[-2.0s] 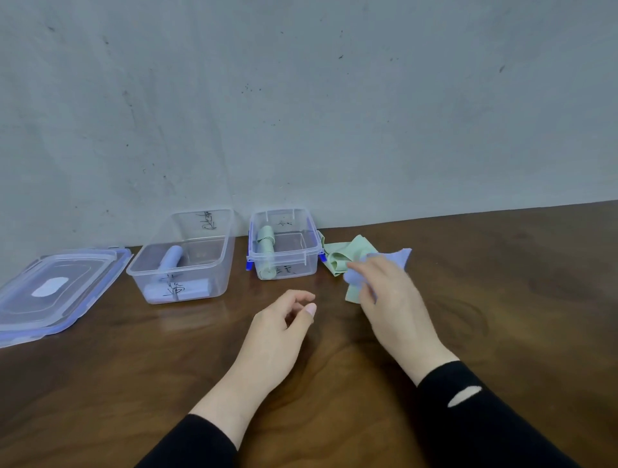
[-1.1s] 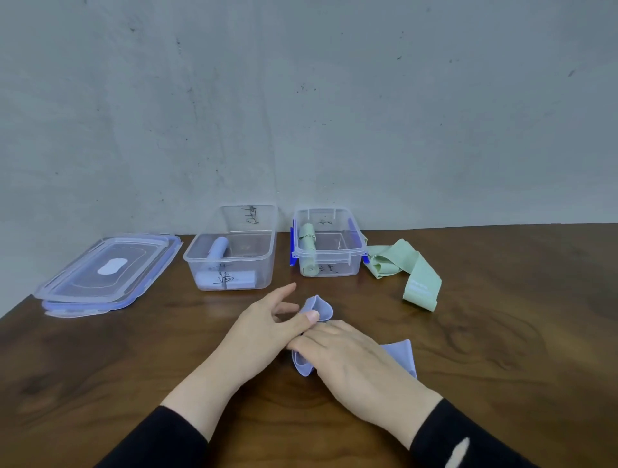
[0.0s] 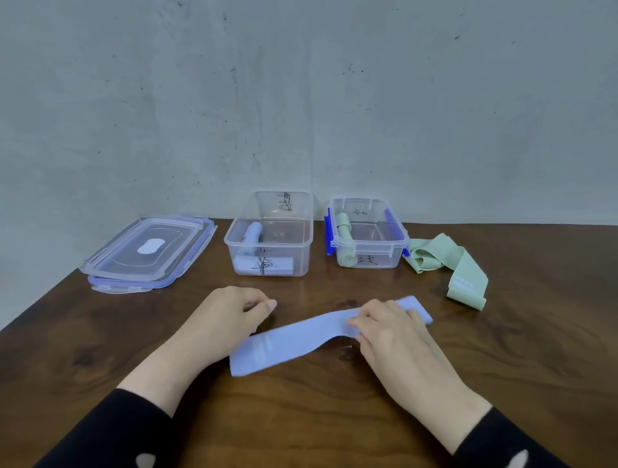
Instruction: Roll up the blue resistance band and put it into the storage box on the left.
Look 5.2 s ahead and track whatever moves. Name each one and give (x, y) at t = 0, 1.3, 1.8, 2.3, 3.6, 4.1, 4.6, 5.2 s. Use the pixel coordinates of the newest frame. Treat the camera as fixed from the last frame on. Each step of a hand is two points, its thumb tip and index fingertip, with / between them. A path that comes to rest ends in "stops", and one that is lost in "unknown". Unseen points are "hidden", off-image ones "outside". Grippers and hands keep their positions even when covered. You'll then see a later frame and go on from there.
blue resistance band: (323, 328) (328, 355) (332, 344) (327, 338) (329, 338) stops
left hand: (271, 299)/(274, 312) (320, 318)/(320, 287) (311, 310)/(318, 287) (333, 375)/(323, 376) (335, 418)/(328, 412) (332, 403)/(323, 400) (338, 416)/(325, 397) (336, 396)/(326, 392)
right hand: (365, 340)/(356, 339) (333, 323)/(333, 296) (337, 308)/(337, 284) (342, 436)/(358, 422) (339, 422)/(341, 422) (343, 406)/(347, 413) (339, 408)/(338, 410) (336, 406)/(344, 399)

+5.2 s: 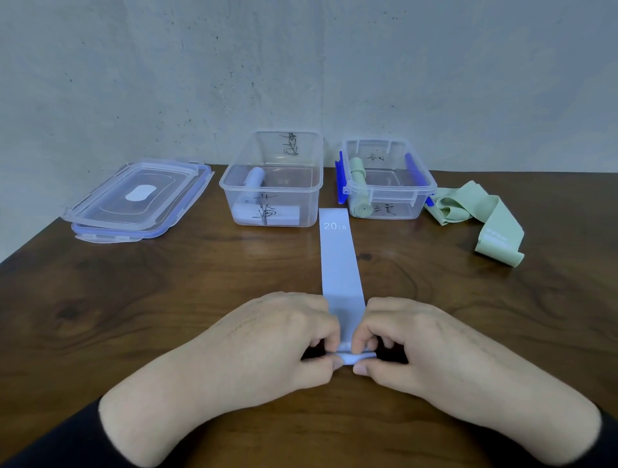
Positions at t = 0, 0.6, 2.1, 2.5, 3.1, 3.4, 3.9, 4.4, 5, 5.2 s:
left hand: (349, 358)/(337, 353) (351, 353)/(339, 345) (343, 345)/(341, 329) (346, 345)/(342, 325) (342, 341)/(340, 324) (346, 340)/(343, 319) (344, 335)/(340, 316) (345, 337)/(341, 312) (339, 332)/(336, 312) (339, 326)/(336, 313)
right hand: (349, 370)/(358, 362) (349, 371)/(359, 359) (348, 350)/(344, 337) (349, 345)/(344, 340) (348, 344)/(342, 334) (349, 344)/(348, 333) (352, 338)/(352, 333) (353, 338)/(352, 328) (354, 332)/(351, 328) (350, 341)/(349, 318)

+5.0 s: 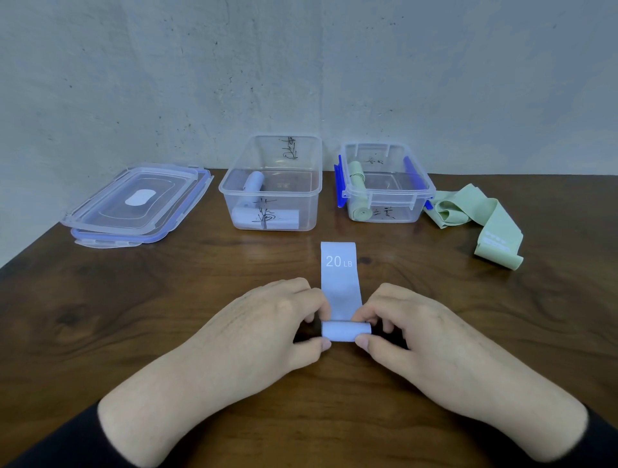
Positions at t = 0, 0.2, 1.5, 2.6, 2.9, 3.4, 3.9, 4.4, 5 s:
blue resistance band: (342, 300) (342, 302) (341, 308) (341, 316) (341, 320) (340, 315) (340, 309) (341, 307) (337, 297)
left hand: (339, 337)/(336, 317) (339, 331)/(336, 317) (340, 337)/(337, 315) (341, 330)/(339, 310) (338, 333)/(336, 314) (342, 335)/(338, 305) (336, 326)/(332, 300) (336, 317)/(334, 297) (328, 294)/(333, 290)
right hand: (354, 337)/(351, 332) (350, 346)/(349, 323) (352, 334)/(351, 327) (351, 341)/(349, 320) (352, 335)/(347, 320) (351, 323)/(345, 308) (343, 326)/(340, 305) (346, 317)/(346, 305) (346, 289)/(341, 288)

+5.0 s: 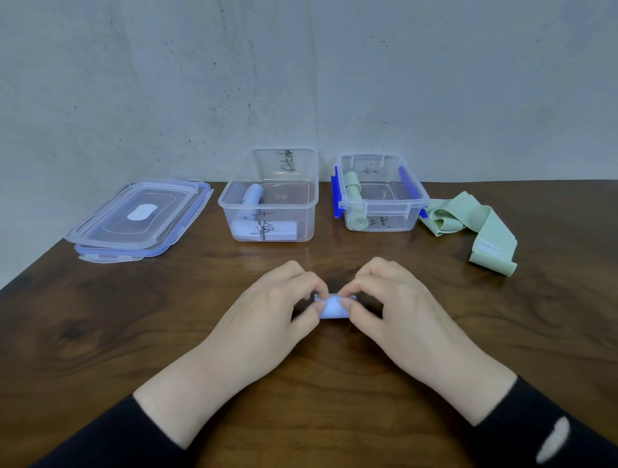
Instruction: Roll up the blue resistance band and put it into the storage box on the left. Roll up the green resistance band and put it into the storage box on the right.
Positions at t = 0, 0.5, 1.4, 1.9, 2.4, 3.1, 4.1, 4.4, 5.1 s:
blue resistance band: (334, 307) (334, 292) (326, 277) (299, 250) (277, 142) (266, 178) (257, 181) stops
left hand: (325, 304)/(330, 300) (335, 307)/(331, 286) (322, 267)/(326, 239) (294, 240)/(293, 223) (199, 179)/(205, 167) (220, 180)/(226, 170) (221, 180)/(226, 170) (214, 169)/(217, 155) (349, 238)/(351, 246)
right hand: (342, 299)/(338, 298) (331, 308)/(325, 277) (334, 277)/(332, 285) (302, 249)/(294, 248) (279, 143)/(283, 147) (272, 172)/(274, 173) (259, 176)/(265, 183) (269, 136)/(269, 148) (445, 256)/(450, 242)

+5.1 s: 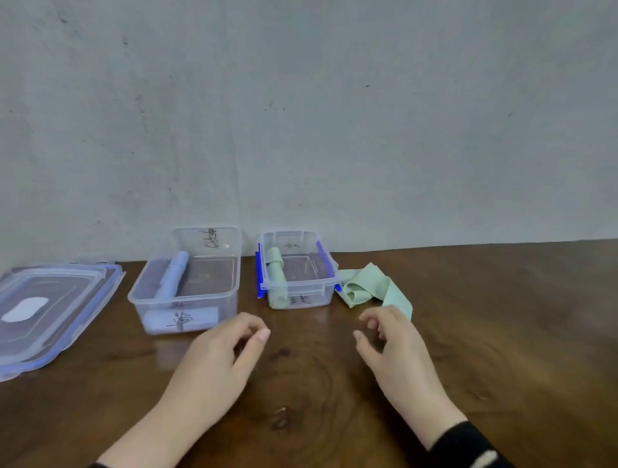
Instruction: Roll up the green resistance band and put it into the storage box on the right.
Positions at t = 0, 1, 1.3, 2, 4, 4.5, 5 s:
green resistance band: (390, 291) (317, 337) (274, 380) (262, 430) (256, 420) (256, 418) (257, 412)
left hand: (266, 331)/(268, 339) (261, 390)/(280, 385) (218, 429)/(216, 458) (235, 376)/(245, 364) outside unknown
right hand: (354, 334)/(356, 321) (289, 409)/(279, 380) (272, 428)/(267, 382) (261, 397)/(260, 354) outside outside outside

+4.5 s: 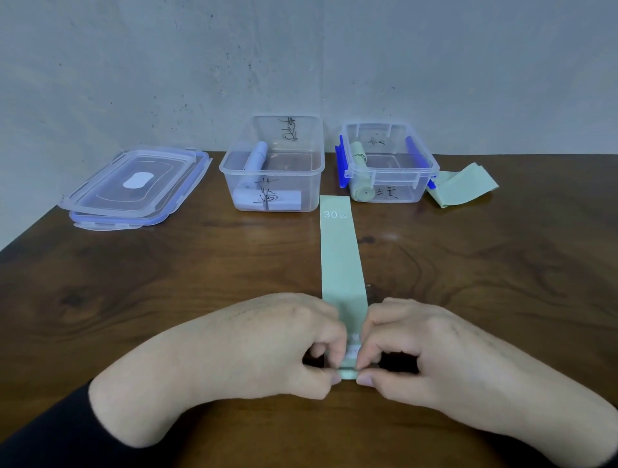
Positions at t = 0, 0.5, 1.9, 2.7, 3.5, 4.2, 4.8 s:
right hand: (354, 384)/(356, 382) (359, 367)/(356, 366) (357, 355)/(357, 343) (354, 342)/(354, 341) (355, 343)/(355, 331) (356, 334)/(352, 318) (355, 335)/(353, 312)

